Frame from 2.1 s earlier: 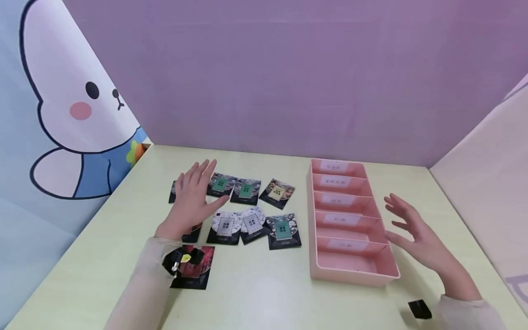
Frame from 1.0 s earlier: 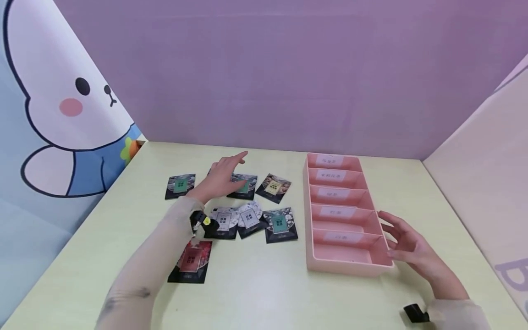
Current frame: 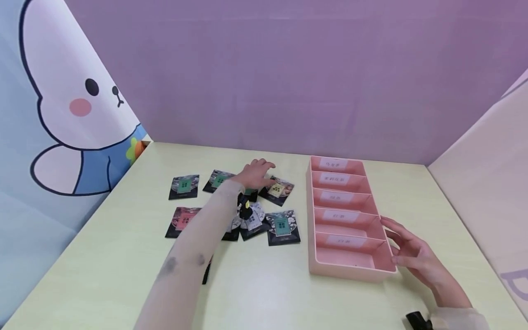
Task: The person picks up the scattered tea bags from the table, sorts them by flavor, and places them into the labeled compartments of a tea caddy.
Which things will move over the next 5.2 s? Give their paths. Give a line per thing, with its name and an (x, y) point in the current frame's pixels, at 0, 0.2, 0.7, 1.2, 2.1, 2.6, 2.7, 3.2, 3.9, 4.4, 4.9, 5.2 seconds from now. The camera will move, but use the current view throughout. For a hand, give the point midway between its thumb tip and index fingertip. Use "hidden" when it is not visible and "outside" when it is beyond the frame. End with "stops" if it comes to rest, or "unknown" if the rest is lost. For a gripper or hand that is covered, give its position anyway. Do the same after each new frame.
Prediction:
yellow-label tea bag: (276, 191) (276, 191) (276, 191) (273, 185) (295, 161) (314, 152) (317, 151) (328, 152) (329, 168) hidden hidden hidden
left hand: (274, 174) (275, 177) (272, 184) (265, 175) (283, 149) (302, 142) (304, 141) (319, 144) (321, 169) (318, 170) (320, 171) (321, 166)

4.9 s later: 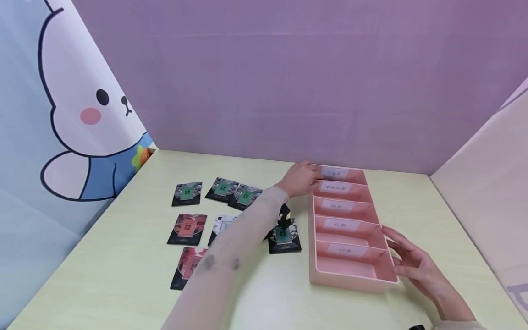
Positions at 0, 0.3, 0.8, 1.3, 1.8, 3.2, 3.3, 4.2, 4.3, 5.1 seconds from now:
green-label tea bag: (246, 197) (246, 197) (246, 197) (246, 197) (246, 197) (247, 196) (249, 195) (272, 182) (275, 183) (307, 192)
left hand: (320, 180) (322, 176) (292, 174) (256, 172) (241, 182) (240, 184) (241, 183) (258, 173) (262, 173) (292, 180)

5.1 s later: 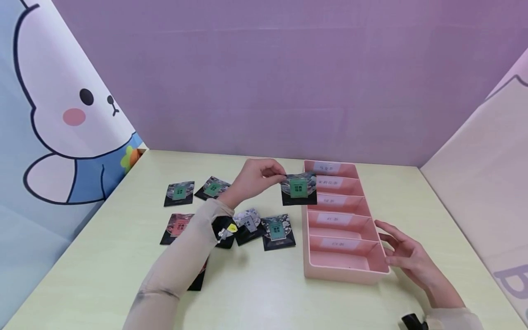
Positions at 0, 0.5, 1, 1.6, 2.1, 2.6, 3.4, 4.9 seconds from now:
green-label tea bag: (299, 189) (316, 190) (331, 197) (328, 211) stops
left hand: (284, 177) (302, 181) (319, 193) (317, 215) (317, 214) (318, 216) (291, 200) (216, 177)

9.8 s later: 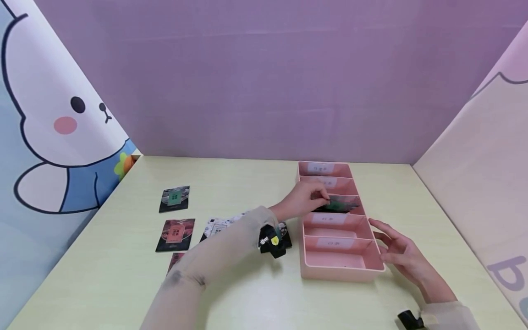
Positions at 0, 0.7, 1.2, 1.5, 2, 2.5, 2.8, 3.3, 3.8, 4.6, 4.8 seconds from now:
green-label tea bag: (335, 205) (331, 211) (332, 211) (323, 210) stops
left hand: (327, 202) (324, 211) (325, 212) (323, 210) (312, 197) (278, 182) (256, 178) (225, 171) (194, 175) (173, 191) (172, 192)

